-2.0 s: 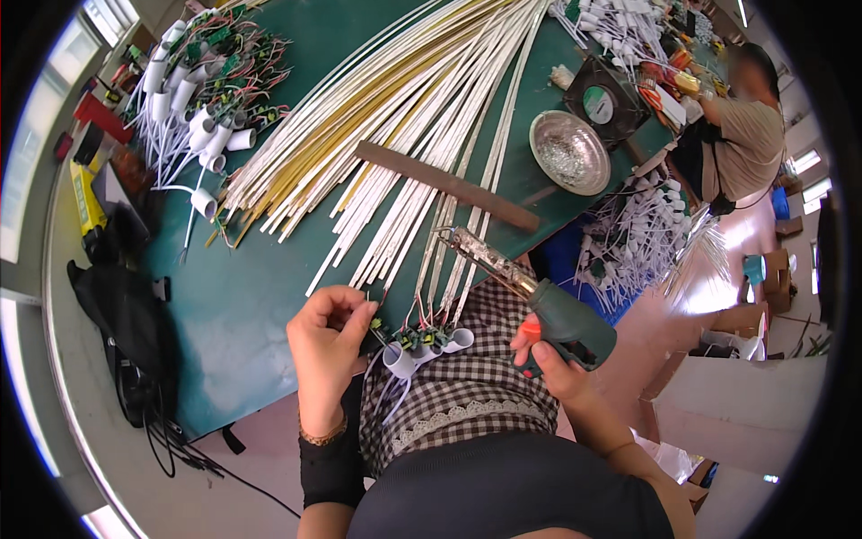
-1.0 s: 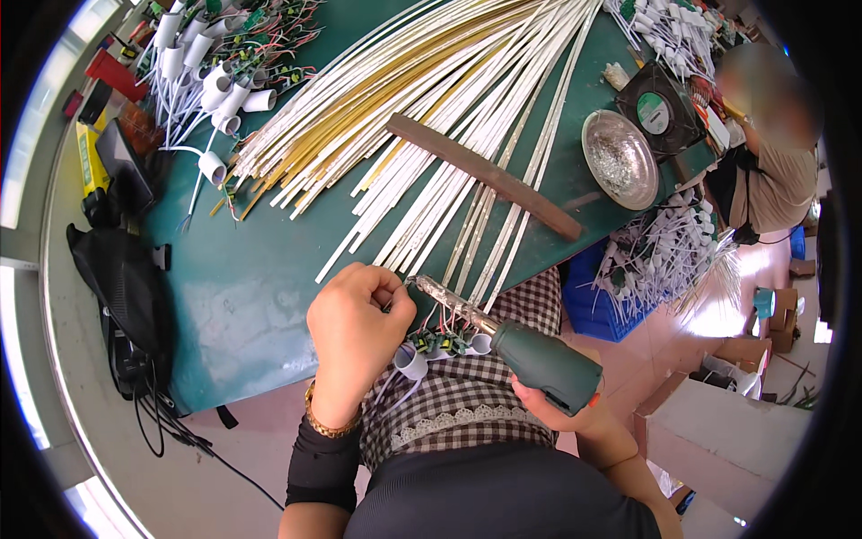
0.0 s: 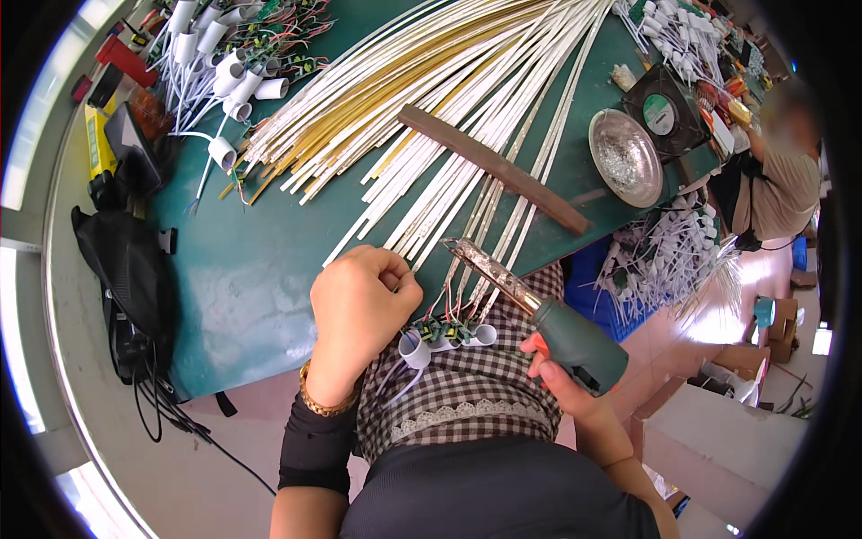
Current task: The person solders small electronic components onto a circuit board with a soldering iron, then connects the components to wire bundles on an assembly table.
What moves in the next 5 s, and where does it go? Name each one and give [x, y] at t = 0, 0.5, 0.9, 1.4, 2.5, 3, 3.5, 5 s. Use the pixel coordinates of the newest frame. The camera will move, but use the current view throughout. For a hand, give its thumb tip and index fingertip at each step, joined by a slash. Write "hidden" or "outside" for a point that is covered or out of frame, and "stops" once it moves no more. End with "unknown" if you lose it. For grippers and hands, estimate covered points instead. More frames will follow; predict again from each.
green soldering gun: [558, 326] [565, 325] [583, 317] [583, 321] [575, 307] [531, 286] [539, 295] [563, 303]
circuit board with white end cap and cable: [225, 155] [225, 155] [225, 155] [225, 155] [230, 158] [449, 367] [469, 357] [461, 355]
left hand: [399, 281]/[396, 278] [401, 281]/[397, 279] [406, 280]/[402, 278] [396, 275]/[393, 275] [230, 181]/[226, 179] [466, 331]/[465, 341] [478, 341]/[472, 349] [479, 356]/[475, 356]
right hand: [538, 368]/[533, 335] [542, 369]/[541, 339] [559, 360]/[557, 333] [557, 361]/[555, 336] [558, 344]/[553, 314] [480, 353]/[491, 297] [480, 353]/[499, 292] [490, 353]/[508, 302]

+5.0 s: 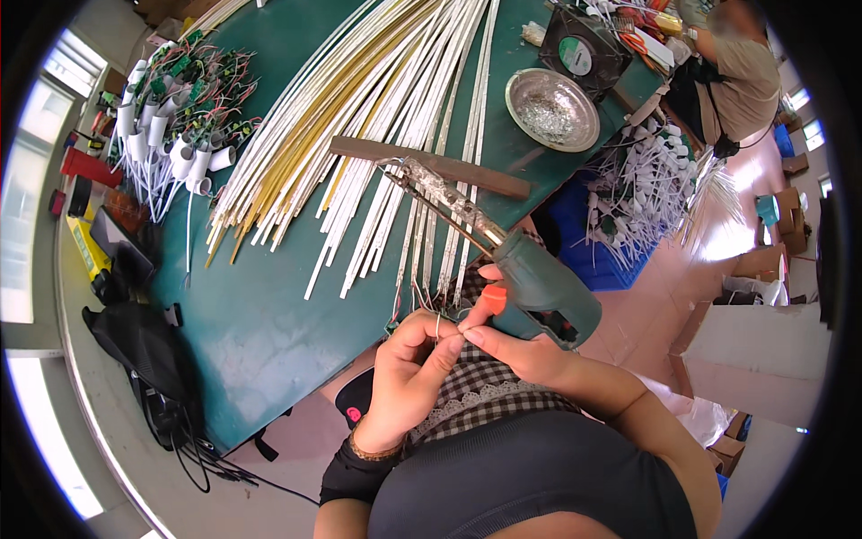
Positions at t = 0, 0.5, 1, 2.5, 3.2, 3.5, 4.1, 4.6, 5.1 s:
green soldering gun: [525, 267] [521, 261] [548, 273] [536, 310] [538, 301] [545, 291] [542, 270] [541, 284] [540, 293]
circuit board with white end cap and cable: [438, 342] [343, 317] [356, 300] hidden hidden [362, 341] [136, 412] [294, 325] [292, 327]
left hand: [461, 339]/[458, 341] [355, 299]/[355, 300] [367, 285]/[366, 289] [368, 284]/[367, 292] [370, 285]/[369, 287] [326, 296]/[341, 309] [97, 395]/[111, 385] [362, 290]/[357, 285] [371, 299]/[368, 296]
right hand: [470, 333]/[472, 282] [482, 337]/[481, 292] [512, 334]/[511, 298] [519, 368]/[512, 342] [521, 355]/[509, 324] [522, 351]/[512, 317] [522, 331]/[516, 299] [520, 338]/[512, 304] [522, 342]/[513, 314]

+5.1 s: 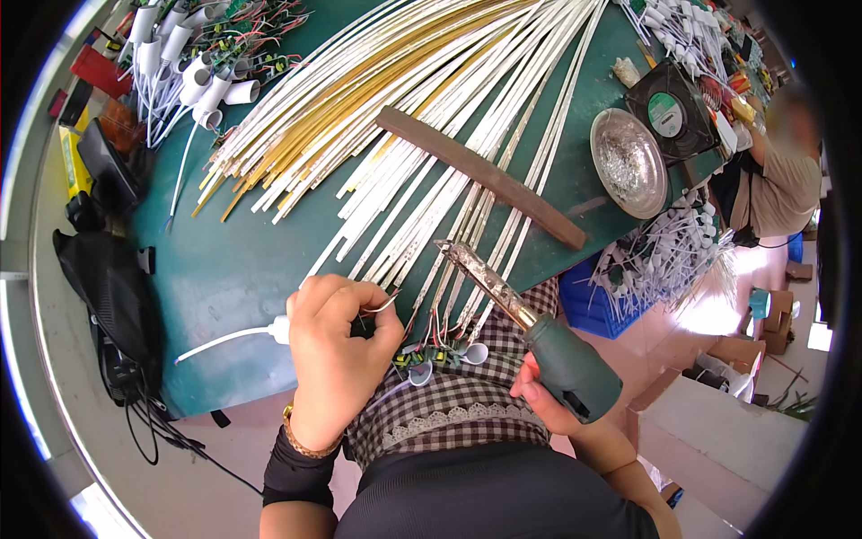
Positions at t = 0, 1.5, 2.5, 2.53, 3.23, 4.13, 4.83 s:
left hand: [377, 308]/[376, 306] [378, 297]/[377, 295] stops
right hand: [518, 388]/[519, 359] [517, 399]/[516, 375] [518, 404]/[519, 380] [521, 404]/[522, 376] [530, 392]/[529, 350] [523, 395]/[522, 357] [527, 388]/[525, 351]

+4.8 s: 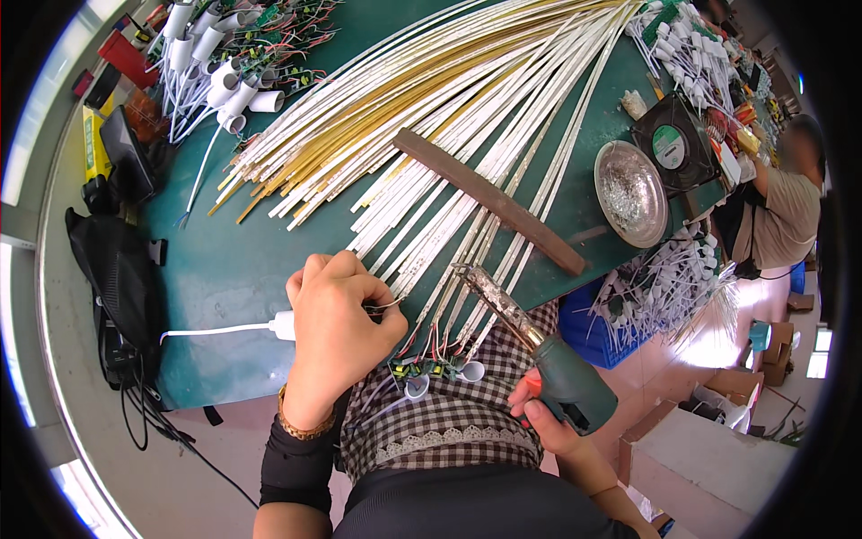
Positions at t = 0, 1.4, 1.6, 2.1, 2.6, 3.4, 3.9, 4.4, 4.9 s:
green soldering gun: [558, 361] [566, 362] [562, 365] [548, 372] [516, 385] [518, 387] [526, 386] [532, 380] [547, 377]
right hand: [522, 407]/[522, 372] [528, 406]/[531, 369] [522, 410]/[526, 376] [510, 416]/[508, 380] [500, 418]/[497, 387] [502, 421]/[499, 407] [502, 423]/[502, 405] [504, 419]/[503, 402] [513, 419]/[511, 383]

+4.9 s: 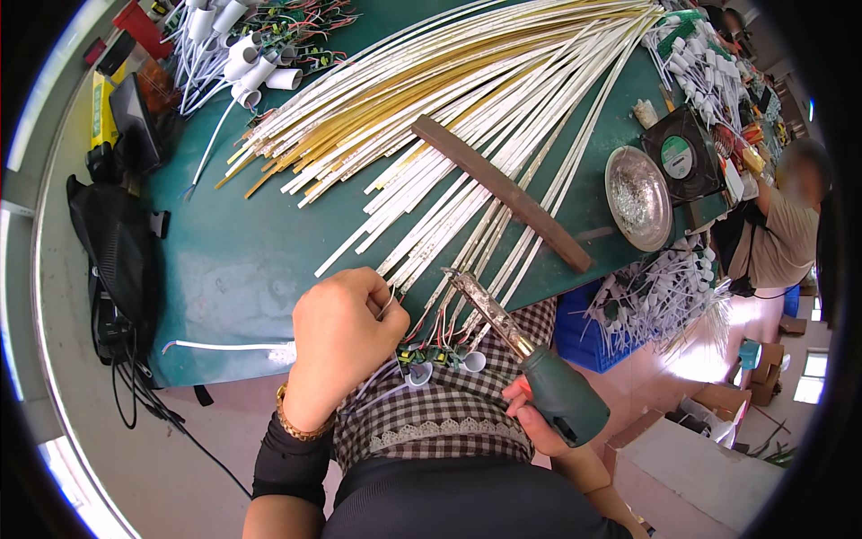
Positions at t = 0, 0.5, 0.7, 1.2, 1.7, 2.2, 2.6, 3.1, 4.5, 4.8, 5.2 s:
green soldering gun: [545, 372] [546, 372] [549, 371] [547, 370] [541, 372] [536, 377] [523, 378] [517, 378] [545, 378] stops
right hand: [510, 413]/[510, 377] [512, 413]/[515, 368] [512, 413]/[515, 373] [514, 409]/[517, 371] [511, 406]/[514, 379] [508, 409]/[506, 388] [498, 415]/[499, 390] [498, 416]/[497, 388] [507, 418]/[506, 379] stops

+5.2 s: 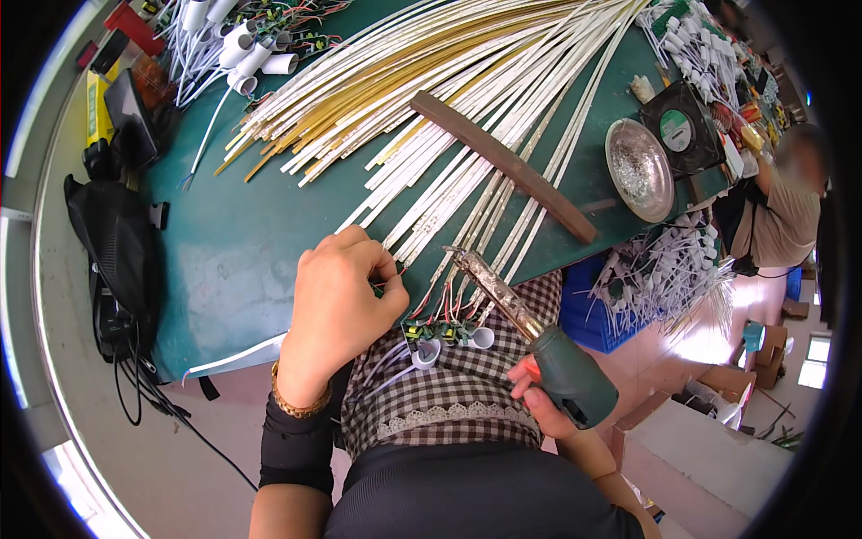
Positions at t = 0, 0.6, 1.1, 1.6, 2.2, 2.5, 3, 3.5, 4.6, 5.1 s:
green soldering gun: [556, 352] [559, 352] [560, 346] [557, 345] [558, 350] [548, 351] [516, 356] [546, 356] [555, 348] [552, 349]
circuit board with white end cap and cable: [285, 341] [286, 342] [287, 339] [285, 337] [282, 338] [283, 333] [276, 325] [276, 324] [282, 324] [292, 338]
right hand: [517, 398]/[516, 361] [519, 397]/[516, 360] [522, 392]/[520, 356] [520, 389]/[519, 354] [520, 388]/[518, 352] [512, 392]/[509, 352] [499, 401]/[502, 375] [515, 397]/[514, 372] [518, 391]/[520, 353] [521, 390]/[521, 352]

